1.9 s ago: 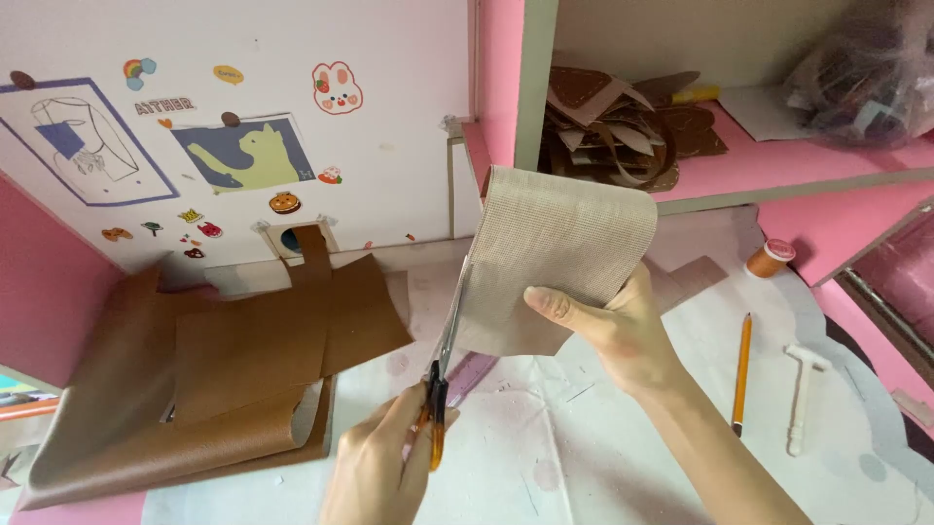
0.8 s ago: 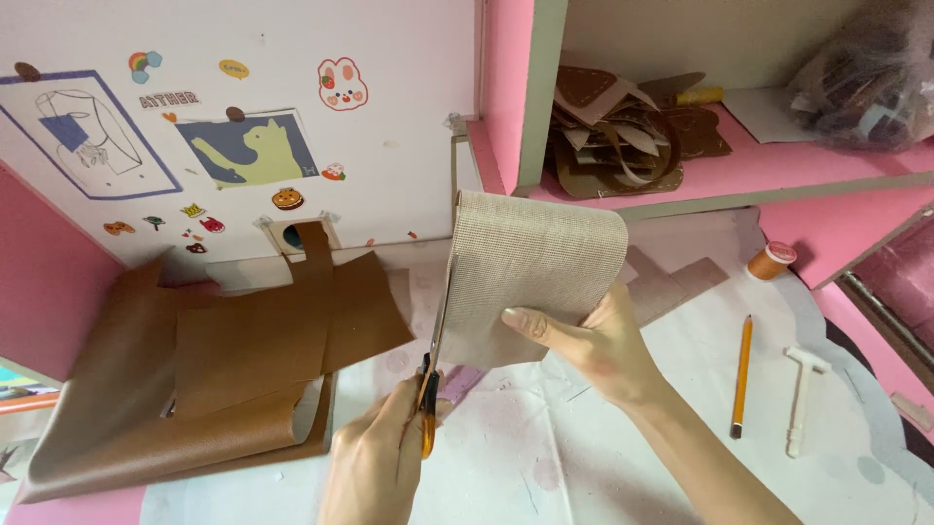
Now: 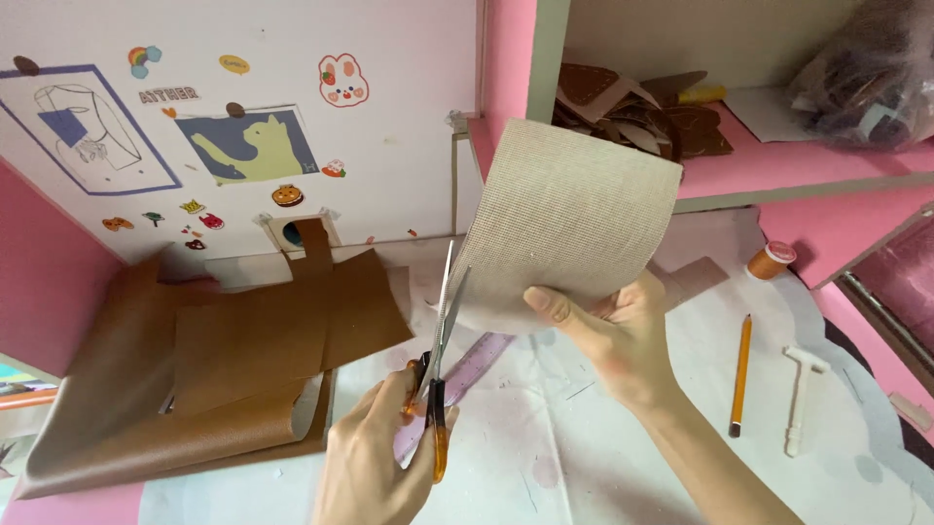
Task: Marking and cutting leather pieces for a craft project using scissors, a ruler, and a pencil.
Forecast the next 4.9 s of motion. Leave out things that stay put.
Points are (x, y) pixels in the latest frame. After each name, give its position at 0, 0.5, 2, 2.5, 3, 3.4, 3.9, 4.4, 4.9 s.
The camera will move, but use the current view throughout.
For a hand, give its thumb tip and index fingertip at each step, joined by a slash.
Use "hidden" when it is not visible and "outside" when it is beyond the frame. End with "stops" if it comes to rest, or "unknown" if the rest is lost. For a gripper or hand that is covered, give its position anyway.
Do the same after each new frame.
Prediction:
brown leather rectangle with beige backing: (566, 230) (543, 250) (548, 277) (547, 282) (538, 294) (529, 303) (526, 306) (529, 309) (512, 321)
left hand: (437, 419)/(434, 390) (415, 418)/(431, 392) (440, 411)/(437, 373) (415, 412)/(428, 386) (446, 421)/(442, 389) (424, 422)/(440, 387) (411, 418)/(430, 392) (435, 418)/(436, 381) (418, 423)/(430, 372)
right hand: (530, 298)/(535, 271) (520, 303)/(524, 276) (525, 302)/(532, 260) (523, 302)/(533, 266) (508, 318)/(515, 277) (499, 324)/(497, 285) (496, 326)/(497, 281) (497, 327)/(498, 293) (479, 343)/(483, 321)

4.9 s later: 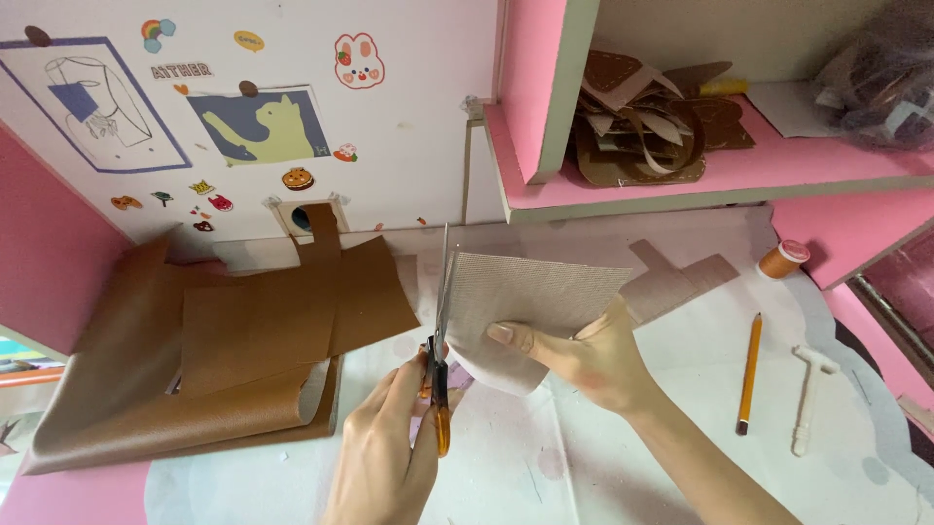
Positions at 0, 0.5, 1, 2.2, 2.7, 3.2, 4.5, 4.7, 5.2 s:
orange-handled scissors: (439, 344) (438, 345) (436, 347) (412, 353) (403, 354) (415, 358) stops
brown leather rectangle with beige backing: (528, 311) (525, 309) (521, 318) (517, 318) (593, 378) (615, 389) (605, 405) (608, 413) (552, 432)
left hand: (427, 411)/(440, 360) (416, 407)/(438, 380) (428, 415)/(440, 361) (404, 399)/(424, 336) (372, 381)/(365, 392) (423, 401)/(424, 416) (503, 443)/(543, 409) (525, 463)/(557, 427) (503, 404)/(486, 402)
right hand: (493, 332)/(497, 310) (492, 331)/(491, 297) (488, 335)/(489, 318) (492, 334)/(493, 293) (602, 339)/(589, 330) (540, 427)/(523, 426) (633, 364)/(653, 321) (617, 373)/(636, 318) (543, 379)/(558, 410)

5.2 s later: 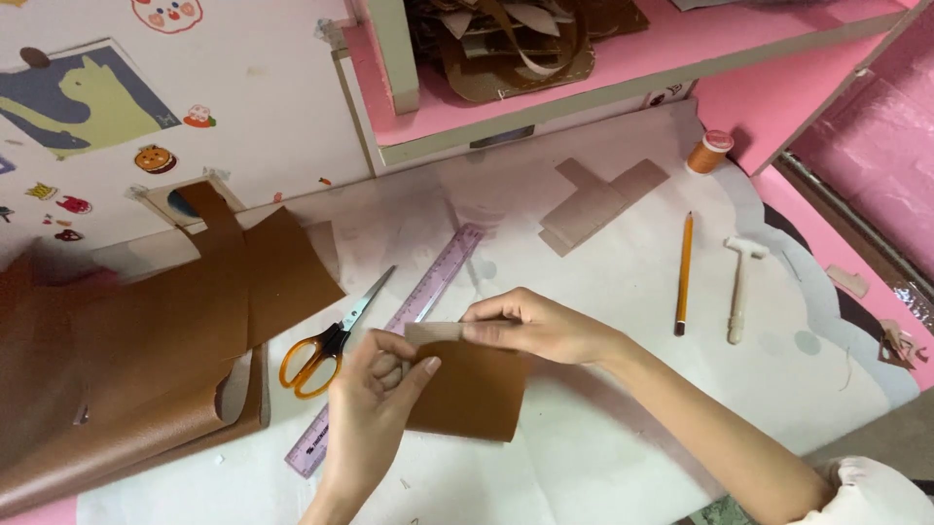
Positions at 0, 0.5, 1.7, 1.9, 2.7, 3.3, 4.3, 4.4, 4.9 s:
brown leather rectangle with beige backing: (467, 385) (446, 364) (448, 363) (447, 364) (443, 369) (452, 391) (450, 358) (455, 349) (461, 357)
left hand: (432, 362)/(413, 364) (400, 348)/(397, 365) (401, 350)/(402, 372) (398, 349)/(399, 378) (402, 350)/(399, 366) (420, 362)/(420, 383) (435, 383)/(421, 423) (437, 384)/(406, 423) (442, 383)/(406, 422)
right hand: (460, 330)/(484, 357) (467, 338)/(488, 349) (475, 334)/(471, 351) (474, 334)/(522, 354) (476, 338)/(546, 327) (453, 372)/(452, 374) (450, 384)/(451, 376) (448, 385)/(453, 380) (466, 424)/(465, 350)

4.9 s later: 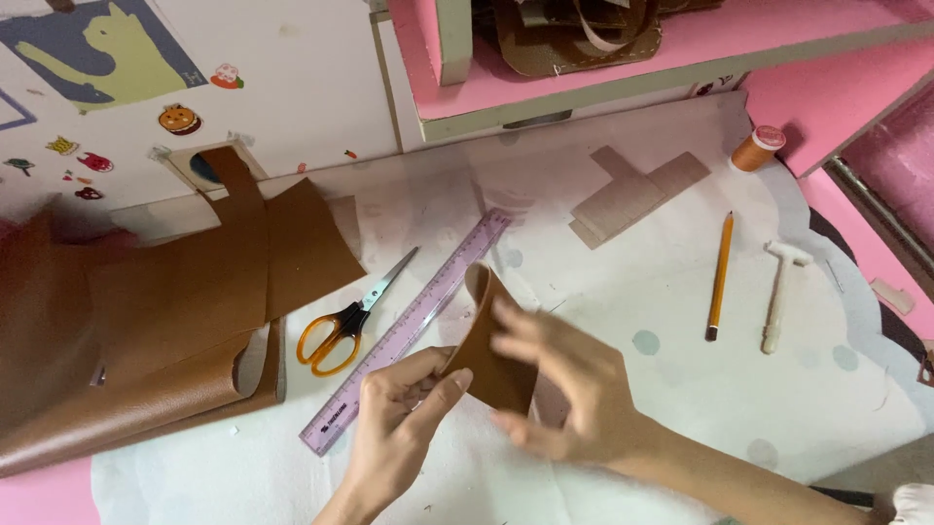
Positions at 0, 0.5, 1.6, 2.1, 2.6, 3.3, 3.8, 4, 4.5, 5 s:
orange-handled scissors: (358, 311) (358, 311) (358, 311) (422, 328) (461, 329) stops
brown leather rectangle with beige backing: (496, 350) (532, 341) (571, 246) (576, 221) (576, 230) (570, 234) (575, 237) (576, 238) (573, 240) (565, 259)
left hand: (467, 372)/(428, 409) (459, 359)/(410, 401) (326, 352)/(322, 340) (443, 368)/(434, 364) (457, 387)/(453, 380) (445, 384)/(443, 386) (451, 377)/(421, 401) (445, 376)/(420, 401) (437, 379)/(439, 381) (452, 388)/(441, 390)
right hand: (494, 419)/(495, 341) (646, 258)/(556, 238) (541, 292)/(550, 245) (548, 262)/(549, 228) (545, 275)/(554, 226) (541, 281)/(547, 233) (543, 280)/(549, 232) (542, 279)/(549, 233) (539, 280)/(544, 242) (529, 300)/(529, 254)

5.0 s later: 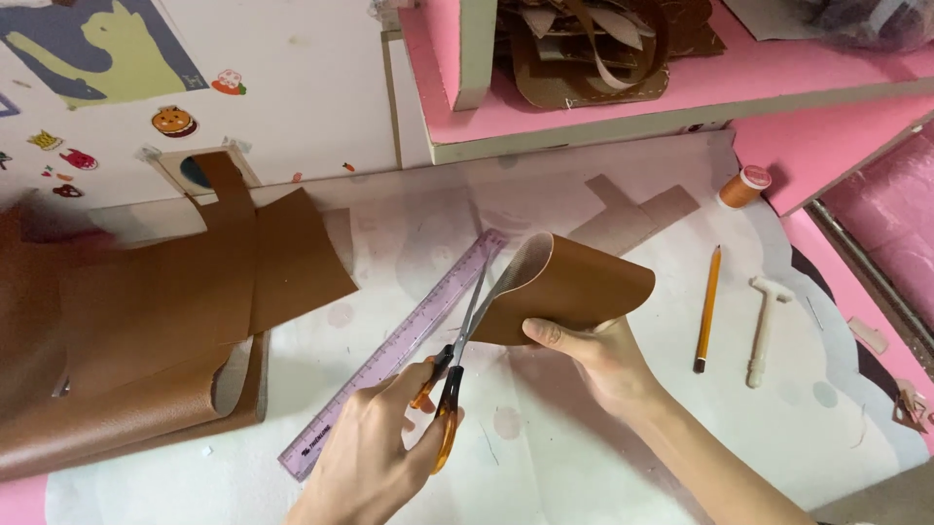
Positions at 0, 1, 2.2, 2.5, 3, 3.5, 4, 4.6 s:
orange-handled scissors: (455, 357) (454, 359) (372, 338) (370, 337) (362, 333) (278, 298) (296, 305) (296, 305)
brown leather rectangle with beige backing: (563, 289) (564, 281) (523, 304) (506, 325) (502, 332) (496, 323) (482, 329) (474, 336)
left hand: (444, 417)/(433, 418) (436, 404)/(438, 405) (459, 393)/(429, 351) (439, 375)/(416, 369) (435, 373)/(405, 374) (290, 341)/(272, 358) (373, 333)/(385, 322) (419, 359)/(417, 374)
right hand: (526, 328)/(527, 281) (534, 322)/(535, 278) (501, 349)/(503, 302) (492, 356)/(487, 326) (528, 319)/(527, 328) (522, 316)/(536, 325) (517, 325)/(504, 317) (506, 335)/(491, 321)

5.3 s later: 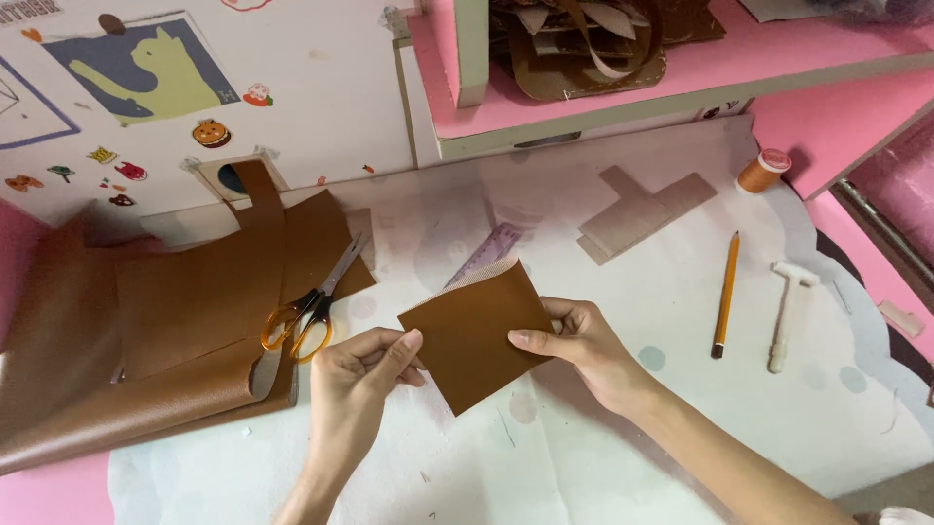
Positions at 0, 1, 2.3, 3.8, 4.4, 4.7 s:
brown leather rectangle with beige backing: (476, 335) (459, 408) (472, 341) (529, 368) stops
left hand: (416, 336)/(425, 362) (449, 357)/(462, 370) (447, 362)/(451, 344) (516, 427)/(485, 378) (505, 419)/(484, 380) (507, 415)/(487, 392)
right hand: (512, 338)/(497, 324) (471, 381)/(453, 395) (515, 329)/(532, 362) (570, 364)/(557, 323) (571, 350)/(567, 327) (551, 361)/(612, 367)

